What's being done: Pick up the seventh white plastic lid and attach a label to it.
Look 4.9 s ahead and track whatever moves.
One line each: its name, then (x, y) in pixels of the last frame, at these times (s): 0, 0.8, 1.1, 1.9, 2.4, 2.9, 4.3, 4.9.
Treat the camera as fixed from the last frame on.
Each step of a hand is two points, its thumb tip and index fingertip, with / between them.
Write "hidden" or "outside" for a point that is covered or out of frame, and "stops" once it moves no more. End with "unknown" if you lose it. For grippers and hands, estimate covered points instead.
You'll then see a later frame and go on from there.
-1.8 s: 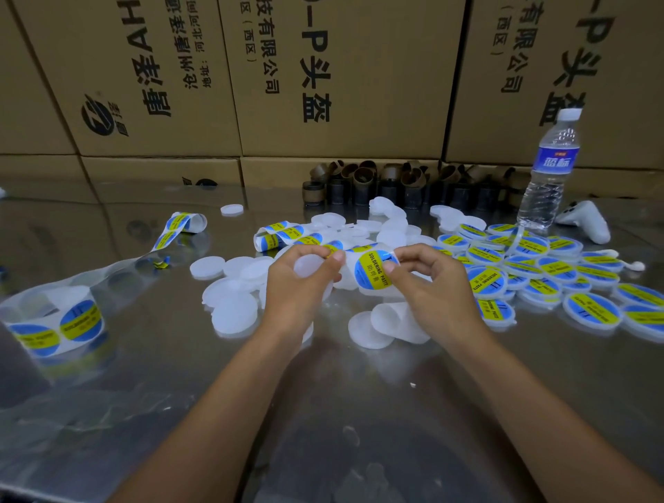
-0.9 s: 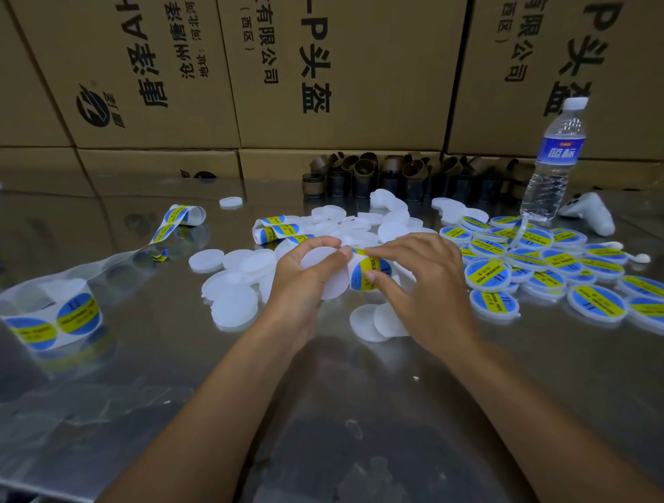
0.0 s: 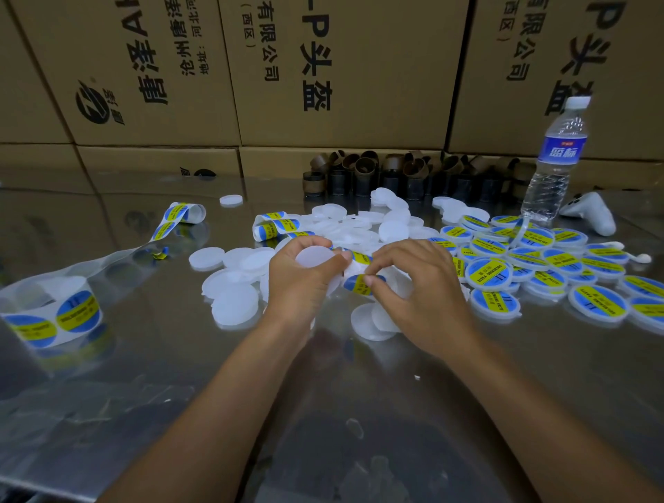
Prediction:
white plastic lid: (317, 268) (318, 269) (312, 266) (343, 272) (349, 270) (353, 272) (363, 278) (367, 261)
strip of label backing paper: (351, 259) (353, 260) (350, 258) (314, 248) stops
round blue and yellow label: (361, 284) (390, 240) (370, 231) (368, 244) (353, 266) (353, 271) (363, 278) (367, 261)
left hand: (351, 249)/(332, 246) (354, 260)/(331, 256) (343, 251)/(326, 257) (317, 227)/(365, 242) (317, 227)/(361, 243) (323, 226)/(366, 246) (368, 247)/(390, 237) (372, 252)/(386, 249)
right hand: (370, 275)/(369, 274) (398, 247)/(392, 242) (373, 274)/(364, 231) (380, 245)/(382, 243) (359, 260)/(371, 256) (362, 263)/(375, 266) (379, 252)/(389, 270) (381, 239)/(379, 256)

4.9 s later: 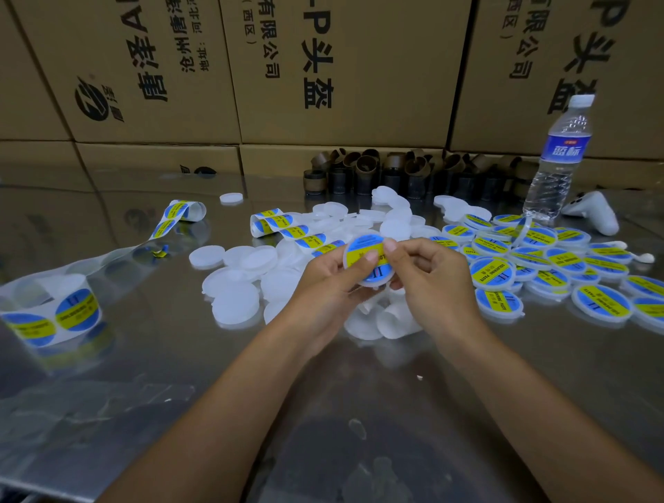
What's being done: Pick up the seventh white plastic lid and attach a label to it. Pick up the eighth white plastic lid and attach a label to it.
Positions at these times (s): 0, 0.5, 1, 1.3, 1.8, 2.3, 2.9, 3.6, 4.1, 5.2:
white plastic lid: (369, 260) (376, 263) (372, 252) (368, 252) (412, 234) (491, 277) hidden hidden hidden hidden
white plastic lid: hidden hidden hidden hidden hidden hidden (301, 316) (291, 315) (280, 302) (294, 259)
round blue and yellow label: (369, 260) (376, 262) (372, 252) (368, 252) (414, 234) hidden hidden hidden hidden hidden
left hand: (375, 251)/(389, 248) (395, 275)/(391, 255) (361, 246)/(379, 245) (350, 234)/(369, 239) (346, 238)/(359, 237) (311, 237)/(324, 232) (296, 236)/(309, 230) (286, 290)/(284, 287) (258, 278)/(273, 273) (315, 257)/(325, 235)
right hand: (384, 238)/(381, 254) (391, 234)/(389, 257) (383, 244)/(386, 242) (371, 253)/(380, 240) (433, 231)/(424, 224) (478, 255)/(484, 260) (483, 255)/(500, 241) (460, 256)/(454, 235) (454, 256)/(445, 237) (306, 262)/(298, 274)

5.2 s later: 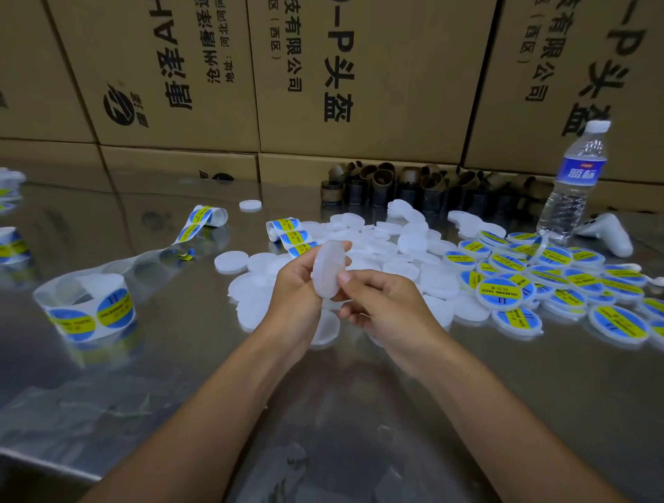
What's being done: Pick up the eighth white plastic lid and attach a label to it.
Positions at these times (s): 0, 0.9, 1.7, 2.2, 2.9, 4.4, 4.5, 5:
white plastic lid: (329, 270) (301, 259) (302, 267) (324, 276) (376, 284) (361, 278) (361, 278) (367, 277)
strip of label backing paper: (299, 246) (299, 246) (345, 271) (421, 269) (413, 267) (399, 276) (402, 279) (404, 289)
round blue and yellow label: (337, 283) (337, 283) (343, 270) (425, 272) (413, 280) (412, 293) (420, 279) (421, 241)
round blue and yellow label: hidden hidden (331, 236) (425, 241) (407, 252) (384, 263) (392, 266) (393, 269)
left hand: (348, 268)/(357, 248) (300, 238)/(308, 223) (302, 245)/(308, 233) (326, 254)/(337, 246) (401, 253)/(404, 261) (389, 260)/(386, 271) (391, 262)/(386, 273) (396, 269)/(393, 273)
right hand: (337, 272)/(327, 283) (369, 254)/(362, 247) (347, 266)/(355, 270) (437, 270)/(444, 284) (422, 270)/(429, 252) (420, 286)/(425, 286) (422, 280)/(427, 280) (434, 263)/(430, 241)

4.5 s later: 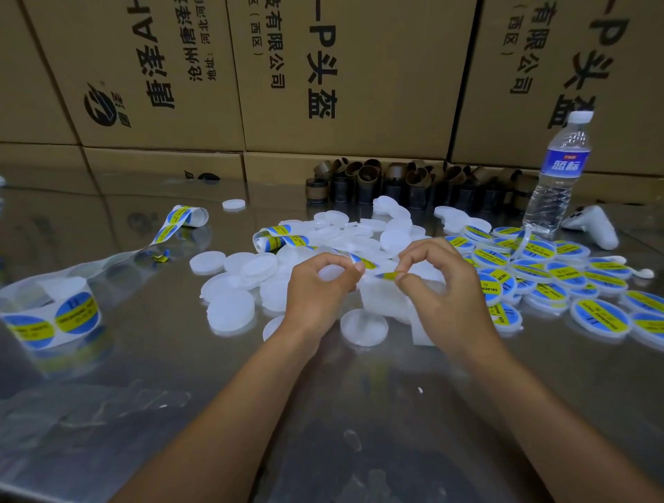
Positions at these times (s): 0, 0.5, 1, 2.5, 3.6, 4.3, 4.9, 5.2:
white plastic lid: (332, 276) (338, 275) (317, 264) (367, 279) (376, 282) (370, 275) (381, 265) (387, 262)
strip of label backing paper: (370, 276) (375, 286) (360, 272) (300, 271) stops
round blue and yellow label: (390, 276) (388, 236) (389, 241) (369, 278) (376, 282) (370, 275) (381, 265) (386, 262)
round blue and yellow label: (363, 262) (364, 266) (365, 269) hidden (316, 292) stops
left hand: (365, 259)/(359, 270) (370, 266)/(366, 270) (335, 237)/(342, 246) (359, 238)/(385, 250) (385, 266)/(401, 247) (371, 248)/(390, 239) (378, 253)/(392, 250) (384, 265)/(387, 249)
right hand: (393, 276)/(396, 277) (401, 259)/(398, 235) (412, 260)/(402, 239) (373, 270)/(386, 270) (388, 262)/(398, 275) (375, 261)/(377, 270) (382, 259)/(388, 267) (389, 254)/(401, 253)

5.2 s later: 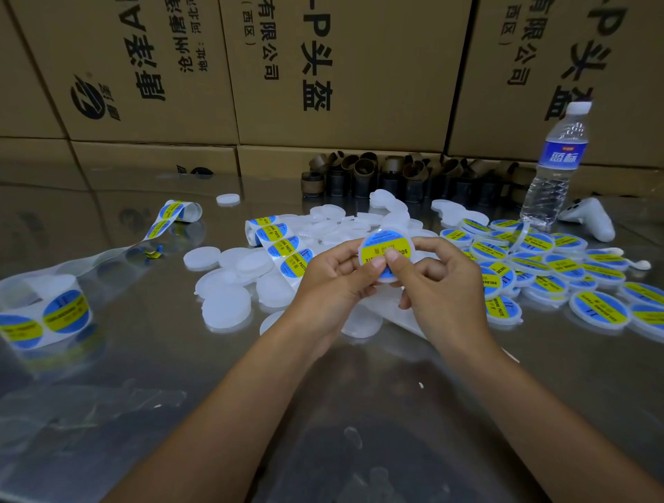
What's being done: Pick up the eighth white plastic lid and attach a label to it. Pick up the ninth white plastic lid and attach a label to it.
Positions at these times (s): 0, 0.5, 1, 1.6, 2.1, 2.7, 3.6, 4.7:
white plastic lid: (386, 255) (384, 256) (407, 235) (525, 272) hidden hidden hidden hidden
white plastic lid: (360, 322) (360, 322) (360, 322) (360, 322) (360, 322) (355, 310) (353, 261) (310, 251)
strip of label backing paper: (297, 265) (297, 265) (297, 265) (297, 265) (297, 265) (297, 265) (297, 265) (357, 271)
round blue and yellow label: (386, 255) (384, 256) (407, 235) (525, 272) hidden hidden hidden hidden
round blue and yellow label: (315, 287) (315, 287) (315, 287) (315, 287) (315, 287) (315, 287) hidden (347, 258)
left hand: (383, 258)/(386, 242) (368, 240)/(384, 242) (367, 240)/(374, 233) (337, 241)/(348, 234) (329, 246)/(342, 236) (317, 245)/(329, 233) (359, 239)/(375, 236) (311, 219)/(321, 212)
right hand: (388, 247)/(401, 246) (401, 240)/(391, 248) (412, 239)/(428, 229) (509, 261)/(526, 260) (363, 295)/(358, 284) (348, 313)/(345, 316) (380, 256)/(371, 263) (358, 259)/(361, 265)

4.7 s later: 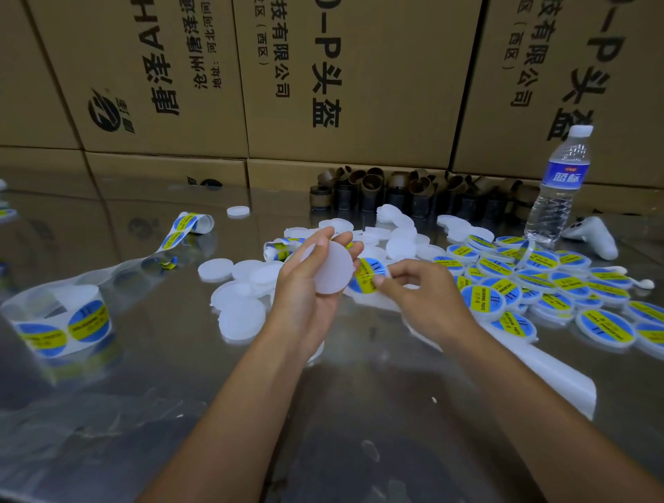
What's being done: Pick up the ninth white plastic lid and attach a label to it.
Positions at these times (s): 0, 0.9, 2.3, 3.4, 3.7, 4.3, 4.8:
white plastic lid: (328, 268) (353, 295) (338, 292) (314, 274) (296, 269) (358, 287) (364, 288)
strip of label backing paper: (373, 287) (387, 274) (377, 283) (361, 279) (351, 282) (310, 266) (310, 266)
round blue and yellow label: (367, 276) (394, 280) (393, 293) (388, 258) (404, 256) (359, 285) (365, 286)
left hand: (327, 236)/(337, 230) (377, 262)/(380, 274) (365, 271)/(369, 281) (343, 256)/(337, 266) (320, 243)/(319, 256) (323, 244)/(371, 259) (329, 244)/(376, 261)
right hand: (371, 274)/(374, 281) (400, 267)/(405, 245) (405, 278)/(403, 282) (405, 266)/(397, 251) (420, 259)/(414, 249) (361, 283)/(371, 279) (367, 280)/(384, 281)

